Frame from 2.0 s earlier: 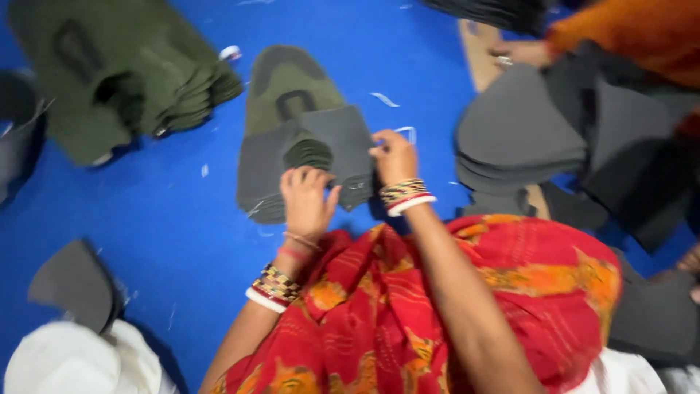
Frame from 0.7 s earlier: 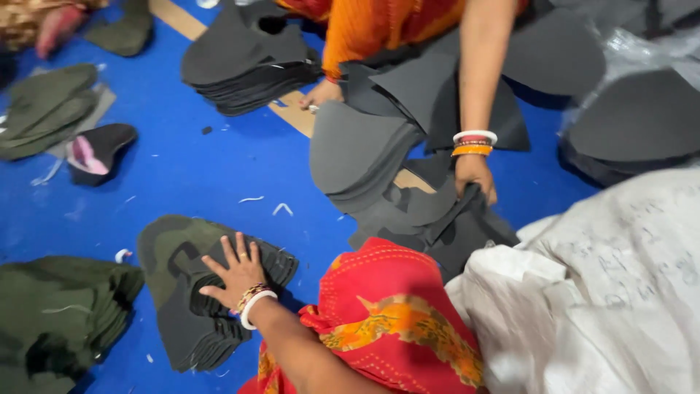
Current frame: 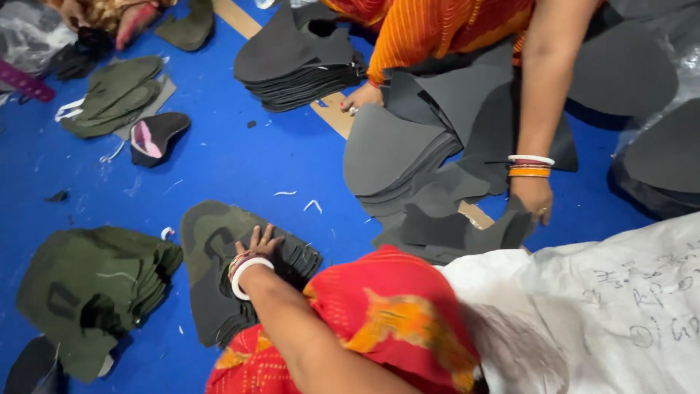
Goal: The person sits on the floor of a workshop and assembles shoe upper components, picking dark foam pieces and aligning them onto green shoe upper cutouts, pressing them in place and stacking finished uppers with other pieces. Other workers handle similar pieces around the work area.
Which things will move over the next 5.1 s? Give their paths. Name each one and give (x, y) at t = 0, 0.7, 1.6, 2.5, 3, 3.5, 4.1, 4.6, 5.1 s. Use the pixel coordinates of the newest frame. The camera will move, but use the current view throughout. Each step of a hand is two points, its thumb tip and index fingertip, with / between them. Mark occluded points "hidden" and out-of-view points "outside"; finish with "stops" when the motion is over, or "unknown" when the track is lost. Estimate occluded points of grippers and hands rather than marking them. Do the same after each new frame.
left hand: (274, 260)/(283, 237) (222, 353)/(215, 336) (218, 302)/(187, 285) (234, 291)/(209, 278) (245, 291)/(221, 274) (246, 291)/(228, 274) (248, 294)/(226, 277) (246, 298)/(221, 279) (242, 300)/(208, 276)
right hand: (233, 267)/(239, 240) (234, 259)/(237, 228) (213, 287)/(198, 258) (74, 22)/(106, 49) (247, 290)/(233, 263) (239, 287)/(231, 265) (230, 287)/(222, 267) (226, 285)/(216, 266) (217, 286)/(206, 265)

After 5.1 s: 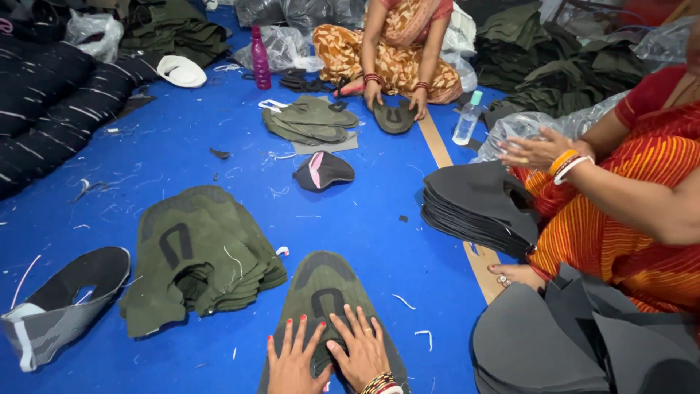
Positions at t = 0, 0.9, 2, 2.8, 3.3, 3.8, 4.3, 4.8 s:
stack of green uppers with grey foam: (330, 323) (330, 323) (330, 323) (330, 323) (330, 323) (348, 346) (439, 291) (426, 316)
green shoe upper cutout: (394, 115) (394, 115) (371, 236) (297, 294) (198, 372) outside outside (268, 385)
left hand: (329, 372)/(321, 324) (316, 381)/(311, 332) (325, 373)/(312, 333) unknown
right hand: (330, 343)/(333, 315) (427, 220)/(419, 237) (361, 244)/(358, 241) outside (364, 376)/(366, 357) (388, 366)/(394, 365) (479, 303)/(503, 307) outside

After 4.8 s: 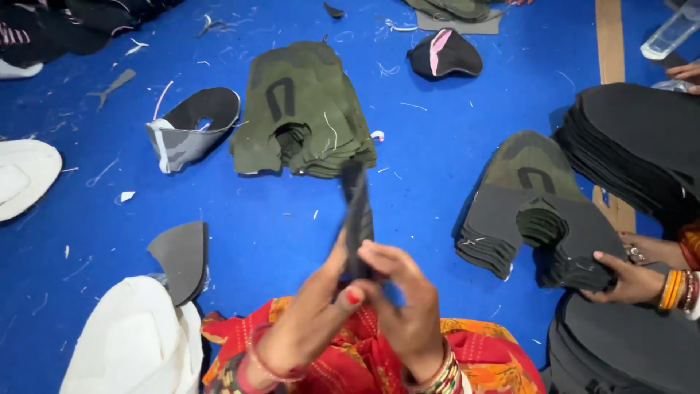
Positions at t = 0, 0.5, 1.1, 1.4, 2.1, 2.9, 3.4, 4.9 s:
green shoe upper cutout: hidden hidden hidden (411, 208) (619, 205) (415, 237) (409, 221) (409, 221)
green shoe upper cutout: (357, 219) (365, 226) (353, 216) (327, 229) (244, 258) (245, 246) stops
left hand: (363, 285)/(361, 234) (362, 287)/(342, 219) (332, 253)/(309, 203) (267, 231)/(254, 187) (157, 219)/(142, 210) (395, 232)/(388, 204) (391, 224)/(398, 202) (364, 238)/(356, 223)
right hand: (355, 300)/(363, 257) (387, 268)/(380, 262) (367, 246)/(363, 244) (448, 218)/(445, 220) (660, 272)/(637, 277) (456, 176)/(479, 147) (589, 380)/(613, 383) (426, 264)/(433, 259)

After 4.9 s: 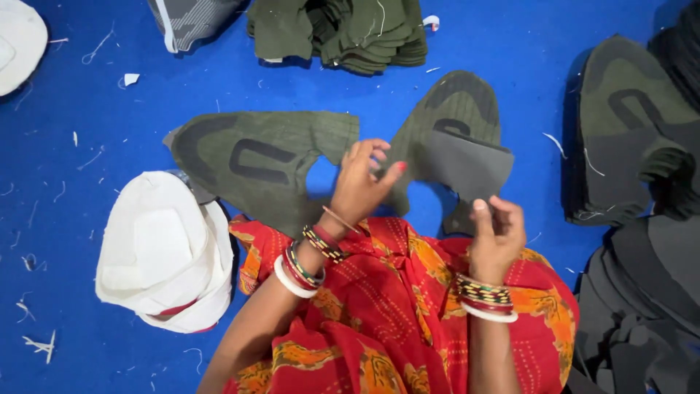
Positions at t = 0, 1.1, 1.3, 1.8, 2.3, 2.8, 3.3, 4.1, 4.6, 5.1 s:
dark grey foam piece: (468, 164) (413, 169) (406, 170) (402, 170) (393, 175) (394, 180) stops
dark grey foam piece: (459, 219) (493, 236) (493, 236) (493, 236) (493, 236) (493, 236) (493, 236) (481, 226) (518, 234) (502, 200)
left hand: (404, 170)/(396, 151) (376, 171)/(381, 164) (369, 171)/(372, 167) (369, 178)/(368, 170) (362, 179)/(363, 175) (368, 187)/(362, 171) (431, 211)/(433, 171) (428, 210)/(432, 179) (453, 249)/(450, 226) (453, 244)/(451, 216)
right hand: (472, 205)/(481, 200) (415, 208)/(416, 202) (408, 208)/(409, 204) (411, 206)/(411, 202) (406, 207)/(409, 204) (407, 214)/(423, 220) (399, 290)/(409, 291) (471, 256)/(481, 246) (528, 259)/(535, 254) (516, 231)/(528, 218)

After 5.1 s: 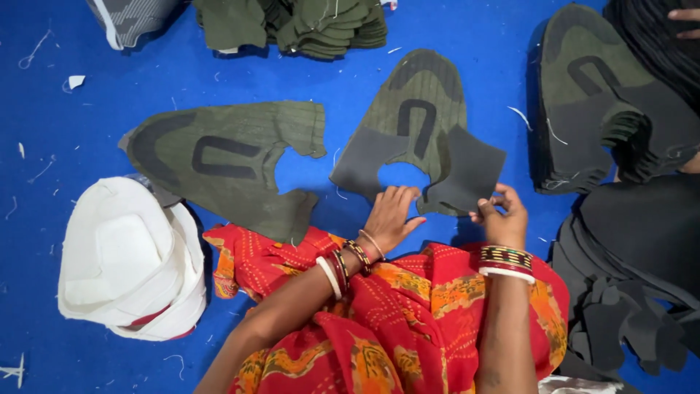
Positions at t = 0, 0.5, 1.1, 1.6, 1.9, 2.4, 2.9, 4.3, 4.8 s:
green shoe upper cutout: (227, 161) (227, 161) (227, 161) (227, 161) (227, 161) (229, 179) (279, 141) hidden hidden
green shoe upper with black logo flap: hidden hidden hidden hidden hidden hidden hidden (207, 158) (178, 176)
dark grey foam piece: (468, 172) (449, 176) (447, 177) (447, 176) (432, 192) stops
left hand: (423, 221)/(418, 193) (420, 218)/(418, 190) (421, 218)/(420, 204) (422, 218)/(421, 203) (410, 218)/(414, 206) (122, 159)/(68, 164) (248, 201)/(221, 165) (71, 185)/(63, 168) (40, 185)/(73, 174)
right hand: (484, 200)/(494, 186) (467, 198)/(471, 186) (465, 199)/(472, 185) (464, 199)/(478, 183) (424, 183)/(439, 148) (392, 195)/(405, 158) (290, 164)/(275, 143) unknown

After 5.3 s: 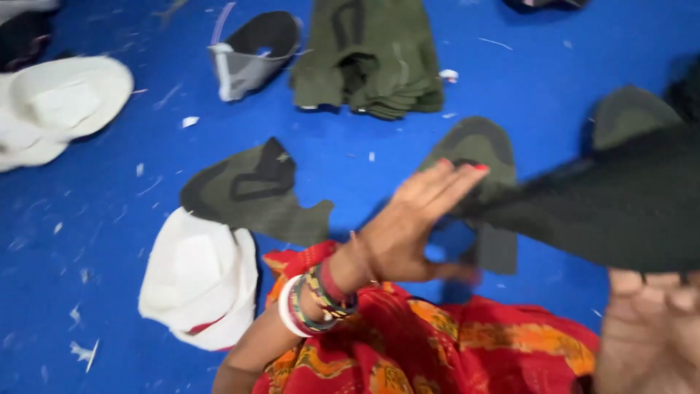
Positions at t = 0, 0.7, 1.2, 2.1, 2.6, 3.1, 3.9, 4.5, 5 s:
green shoe upper cutout: (607, 208) (470, 217) (476, 185) (466, 186) stops
dark grey foam piece: hidden hidden hidden outside outside (525, 217) (500, 219) stops
left hand: (463, 279)/(473, 167) (429, 188)/(439, 175) (434, 197)/(437, 157) (399, 174)/(408, 173) (398, 179)/(406, 175) (467, 259)/(470, 231) (468, 258)/(472, 233) (469, 257)/(471, 244) (468, 260)/(470, 246)
right hand: (695, 290)/(693, 294) (527, 227)/(524, 203) (513, 215)/(532, 183) (614, 276)/(616, 265) outside (557, 248)/(538, 234) (514, 249)/(526, 235) stops

